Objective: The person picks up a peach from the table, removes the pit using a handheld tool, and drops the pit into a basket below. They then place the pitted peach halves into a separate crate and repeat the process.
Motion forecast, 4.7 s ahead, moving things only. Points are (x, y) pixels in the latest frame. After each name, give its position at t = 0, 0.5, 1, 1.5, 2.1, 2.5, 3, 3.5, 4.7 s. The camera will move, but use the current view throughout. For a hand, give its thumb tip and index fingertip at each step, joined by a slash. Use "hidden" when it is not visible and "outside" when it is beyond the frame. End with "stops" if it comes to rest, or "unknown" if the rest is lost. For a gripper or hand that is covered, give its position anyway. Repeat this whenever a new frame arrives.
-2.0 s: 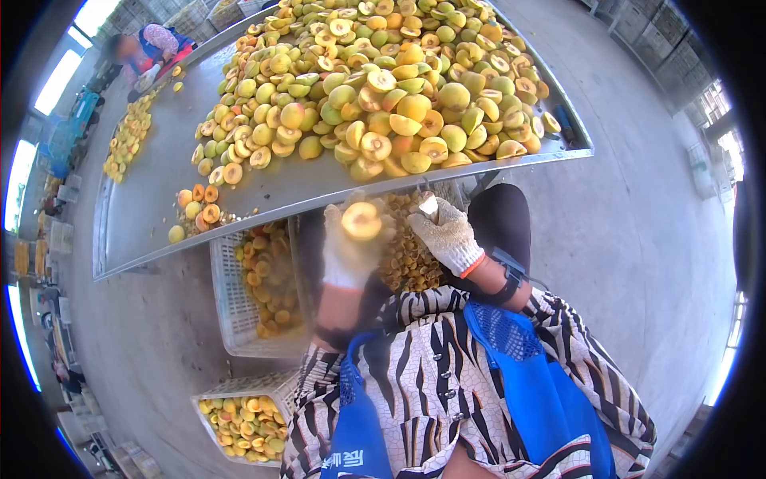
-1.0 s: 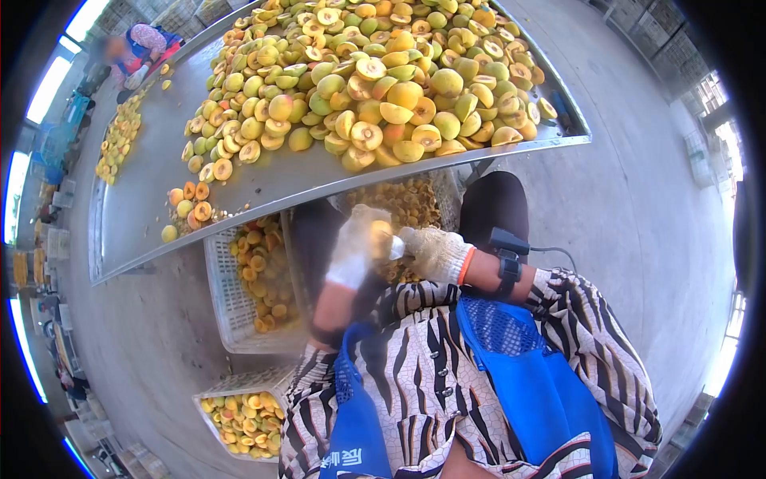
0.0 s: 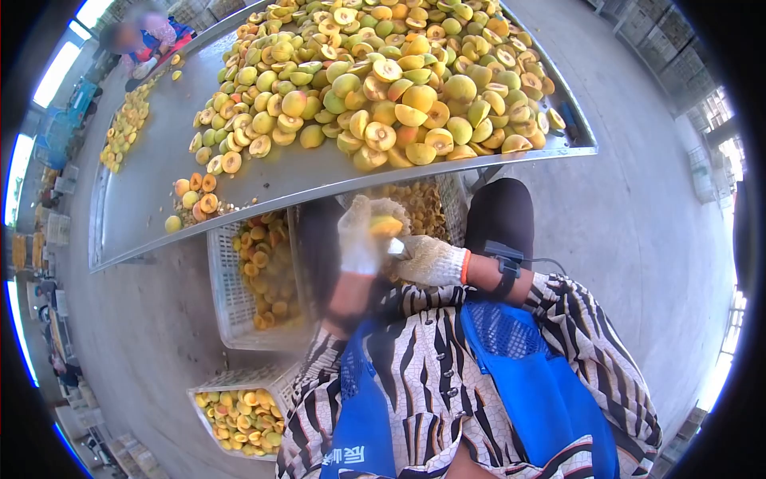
metal pitting tool: (396, 247) (392, 244) (400, 249) (405, 232) (404, 217) (420, 221) (391, 214) (392, 230) (400, 252)
yellow peach half: (384, 226) (377, 217) (315, 219) (305, 218) hidden hidden hidden hidden hidden
yellow-green peach half: (311, 137) (311, 137) (311, 137) (311, 137) (314, 133) (309, 147) (350, 200) (373, 218) (395, 235)
left hand: (361, 198)/(388, 205) (345, 191)/(369, 195) (286, 197)/(315, 193) (275, 206)/(292, 198) (319, 139)/(303, 121) (315, 150)/(301, 139) (319, 179)/(348, 178) (341, 192)/(371, 194) (384, 206)/(399, 215)
right hand: (394, 264)/(398, 268) (390, 262)/(387, 258) (397, 259)/(390, 238) (406, 242)/(414, 234) (397, 231)/(407, 223) (416, 231)/(416, 221) (385, 231)/(397, 217) (396, 245)/(395, 239) (396, 278)/(403, 277)

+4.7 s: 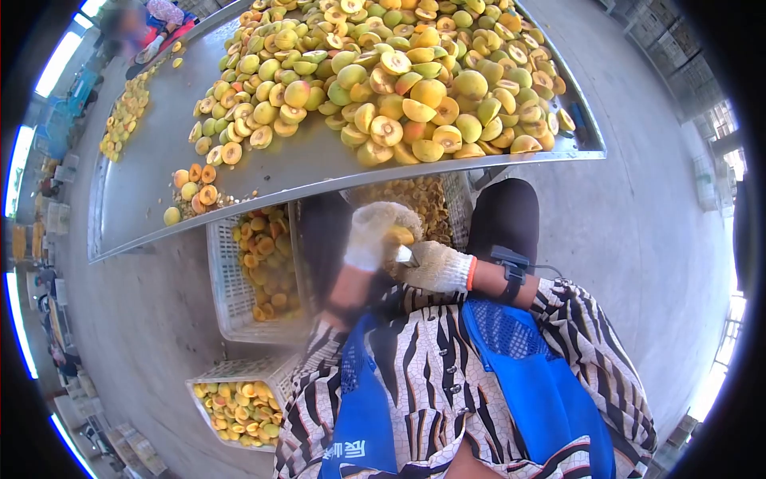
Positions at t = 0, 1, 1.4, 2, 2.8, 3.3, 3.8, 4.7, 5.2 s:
metal pitting tool: (403, 254) (420, 198) (431, 201) (405, 208) (407, 235) (410, 242) (401, 240) (406, 240) (405, 227)
yellow peach half: (292, 113) (292, 113) (299, 114) (363, 199) (393, 215) (396, 222) (392, 221) (351, 210) hidden
left hand: (389, 207)/(405, 216) (272, 127)/(252, 125) (303, 113)/(289, 108) (340, 176)/(363, 174) (361, 189)/(384, 190) (387, 199)/(401, 199) (375, 189)/(399, 201) (320, 182)/(340, 185) (277, 141)/(260, 136)
right hand: (399, 280)/(406, 279) (427, 240)/(410, 225) (436, 241)/(420, 224) (396, 226)/(406, 212) (407, 252)/(406, 237) (404, 267)/(400, 266) (397, 262)/(402, 264) (407, 252)/(406, 236) (404, 238)/(408, 227)

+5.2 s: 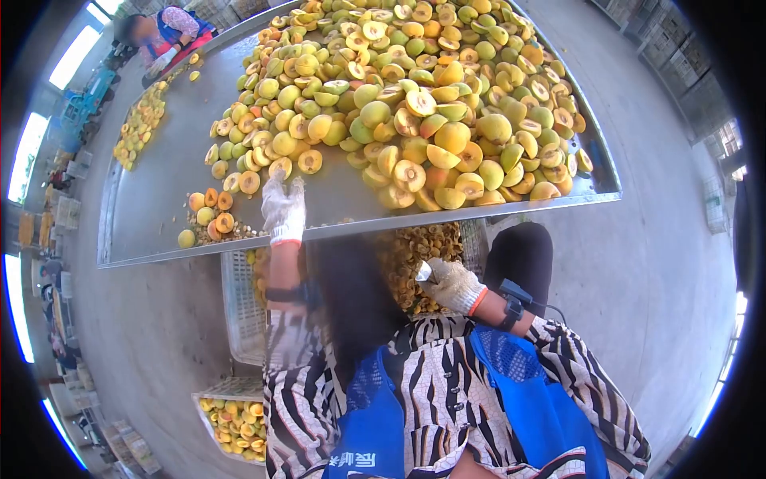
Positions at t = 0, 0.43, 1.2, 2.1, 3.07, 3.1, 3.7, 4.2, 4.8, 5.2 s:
metal pitting tool: (424, 273) (429, 275) (421, 282) (425, 286) (422, 298) (422, 299) (414, 298) (419, 272) (428, 261) (436, 244)
yellow peach half: (310, 160) (321, 164) (400, 276) (413, 278) (415, 288) (415, 289) (373, 266) hidden hidden hidden
yellow peach half: (280, 169) (280, 169) (280, 169) (280, 169) (280, 169) (280, 169) (280, 169) (280, 169) (314, 192) (404, 247)
left hand: (299, 180)/(280, 172) (326, 165)/(314, 154) (377, 244)/(397, 248) (388, 251)/(409, 253) (395, 251)/(416, 269) (397, 253)/(416, 272) (339, 235)/(361, 247) (263, 199)/(256, 198) (315, 194)/(307, 179) (393, 244)/(390, 226)
right hand: (422, 285)/(427, 273) (422, 285)/(433, 279) (422, 299)/(429, 283) (424, 305)/(421, 292) (421, 323)/(421, 322) (419, 323)/(421, 323) (410, 309)/(415, 293) (420, 286)/(426, 275) (414, 275)/(421, 266) (416, 263)/(413, 257)

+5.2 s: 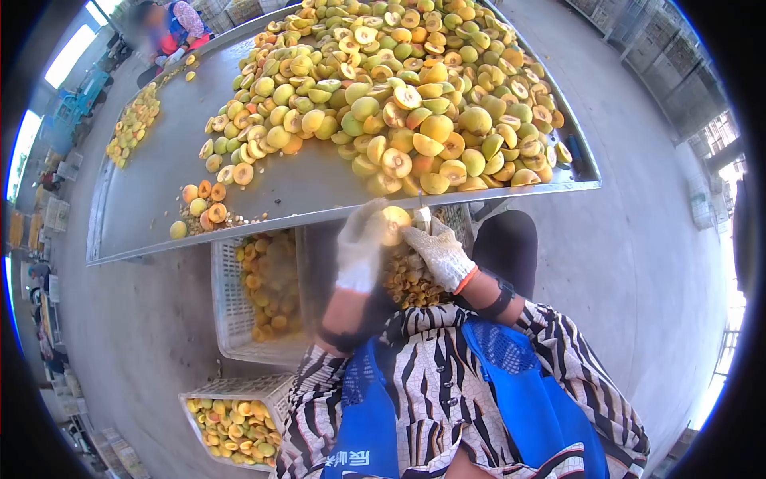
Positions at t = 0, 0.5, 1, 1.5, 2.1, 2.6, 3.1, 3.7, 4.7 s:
metal pitting tool: (423, 217) (402, 256) (410, 269) (412, 267) (408, 267) (410, 267) (405, 267) (406, 273) (408, 275)
yellow peach half: (393, 224) (386, 244) (401, 251) (400, 252) (403, 248) (407, 252) (392, 253) (395, 258) (400, 258)
left hand: (382, 217)/(379, 203) (362, 223)/(379, 220) (382, 233)/(394, 232) (376, 227)/(400, 228) (390, 223)/(400, 230) (407, 230)/(416, 238) (382, 229)/(396, 237) (399, 240)/(406, 245) (399, 237)/(408, 243)
right hand: (404, 234)/(401, 231) (406, 274)/(410, 264) (417, 288)/(417, 279) (415, 281)/(414, 272) (402, 285)/(399, 278) (412, 296)/(405, 295) (409, 297)/(404, 299) (414, 309)/(407, 300) (410, 298)/(410, 302)

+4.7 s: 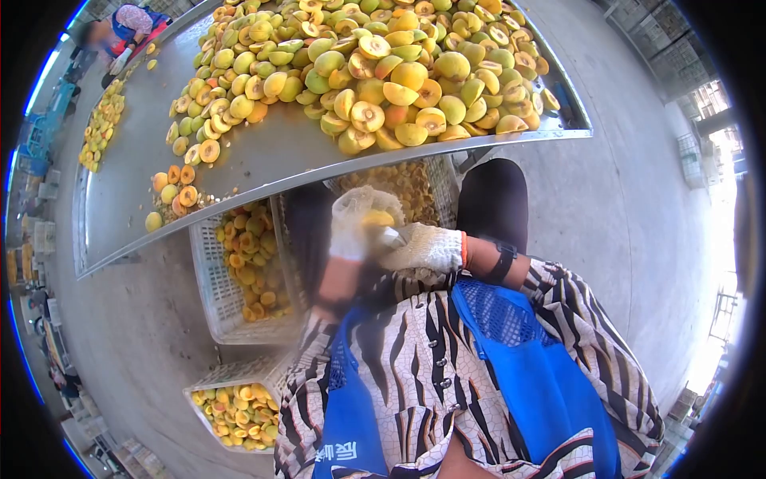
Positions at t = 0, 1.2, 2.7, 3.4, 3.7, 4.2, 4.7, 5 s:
metal pitting tool: (389, 237) (409, 193) (432, 198) (377, 205) (382, 219) (387, 231) (403, 230) (409, 212)
yellow-green peach half: hidden hidden (309, 143) (355, 195) (367, 199) (378, 207) (378, 226) (356, 205)
left hand: (375, 195)/(386, 201) (213, 218)/(208, 216) (298, 136)/(304, 130) (323, 171)/(348, 172) (334, 174)/(360, 180) (356, 178)/(379, 186) (373, 184)/(393, 197) (335, 177)/(361, 185)
right hand: (393, 263)/(395, 267) (409, 203)/(418, 198) (416, 212)/(424, 204) (384, 219)/(380, 212) (384, 238)/(387, 221) (384, 266)/(381, 261) (404, 236)/(413, 253) (405, 239)/(405, 238)

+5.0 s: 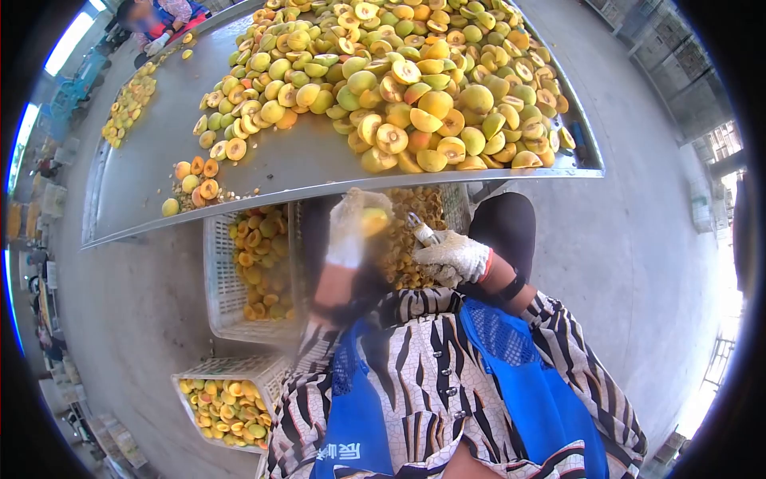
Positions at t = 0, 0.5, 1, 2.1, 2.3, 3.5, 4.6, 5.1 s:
metal pitting tool: (423, 232) (388, 242) (428, 227) (389, 225) (377, 239) (320, 293) (391, 244) (400, 245)
yellow-orange peach half: hidden hidden hidden (364, 209) (354, 225) (304, 279) (382, 224) (391, 223)
left hand: (357, 191)/(380, 202) (343, 196)/(373, 197) (249, 197)/(233, 191) (346, 190)/(363, 183) (330, 204)/(349, 194) (277, 256)/(308, 258) (360, 197)/(376, 193) (368, 193)/(387, 195)
right hand: (415, 257)/(416, 257) (396, 259)/(398, 249) (421, 242)/(426, 240) (393, 240)/(390, 231) (377, 255)/(374, 242) (323, 310)/(329, 307) (390, 255)/(389, 249) (392, 267)/(391, 264)

